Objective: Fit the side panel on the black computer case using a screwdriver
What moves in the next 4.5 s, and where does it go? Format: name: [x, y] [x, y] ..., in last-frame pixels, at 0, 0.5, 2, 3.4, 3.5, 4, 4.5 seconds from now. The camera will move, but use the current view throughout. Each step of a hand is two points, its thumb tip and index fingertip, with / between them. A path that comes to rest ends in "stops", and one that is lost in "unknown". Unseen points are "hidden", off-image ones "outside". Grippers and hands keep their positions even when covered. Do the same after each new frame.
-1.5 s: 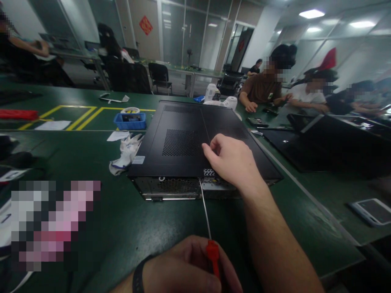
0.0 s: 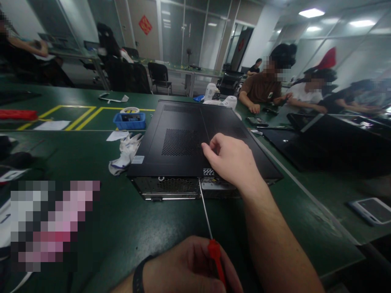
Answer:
left hand: outside/[238, 290] outside/[223, 279] outside/[220, 275] outside/[224, 282] outside/[221, 277] [225, 291]/[228, 277] [220, 285]/[239, 283]

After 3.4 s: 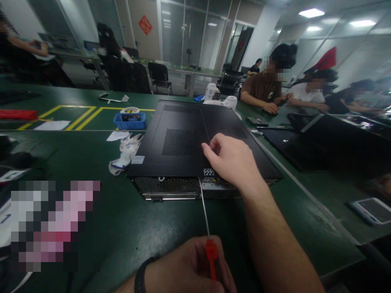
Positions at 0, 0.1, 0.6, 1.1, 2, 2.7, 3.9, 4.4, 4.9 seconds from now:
left hand: outside/[224, 282] outside/[222, 277] [226, 291]/[228, 277] [221, 285]/[240, 283] [226, 288]/[241, 287] outside/[239, 283] outside/[222, 270] outside/[239, 286] [226, 289]/[233, 278]

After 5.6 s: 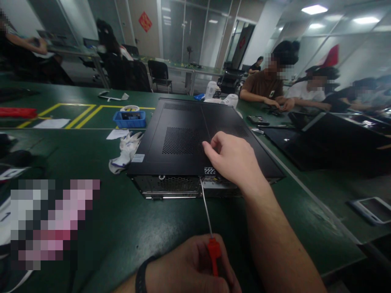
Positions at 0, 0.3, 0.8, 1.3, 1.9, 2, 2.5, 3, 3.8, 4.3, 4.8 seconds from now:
left hand: outside/[225, 275] outside/[239, 284] [226, 292]/[230, 279] outside/[228, 278] outside/[238, 286] outside/[232, 283] outside/[244, 288] outside/[230, 276] outside/[236, 281] outside/[233, 284] outside/[242, 283]

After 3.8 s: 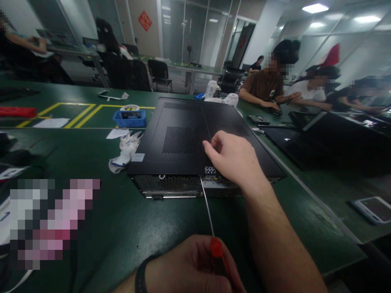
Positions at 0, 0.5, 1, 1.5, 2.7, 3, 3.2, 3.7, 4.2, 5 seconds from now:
left hand: outside/[237, 282] outside/[234, 284] outside/[243, 283] outside/[234, 278] outside/[238, 283] [227, 292]/[234, 278] outside/[244, 284] outside/[227, 275] outside/[239, 285] outside/[232, 281]

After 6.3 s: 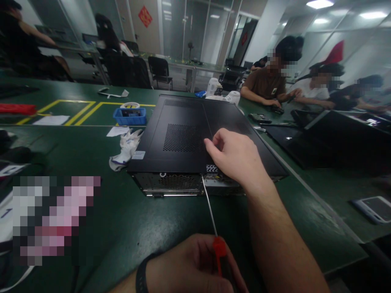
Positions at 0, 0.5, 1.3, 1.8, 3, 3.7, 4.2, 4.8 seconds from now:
left hand: outside/[239, 287] [230, 290]/[247, 287] [231, 292]/[246, 284] [229, 287]/[235, 279] outside/[231, 277] outside/[229, 280] outside/[245, 290] outside/[245, 286]

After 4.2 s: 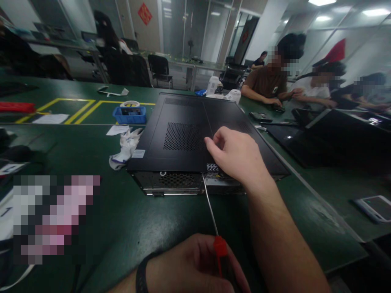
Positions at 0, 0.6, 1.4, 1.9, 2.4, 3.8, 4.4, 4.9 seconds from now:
left hand: outside/[247, 289] outside/[246, 286] outside/[238, 285] outside/[242, 282] outside/[243, 279] outside/[249, 281] outside/[234, 280] outside/[247, 289]

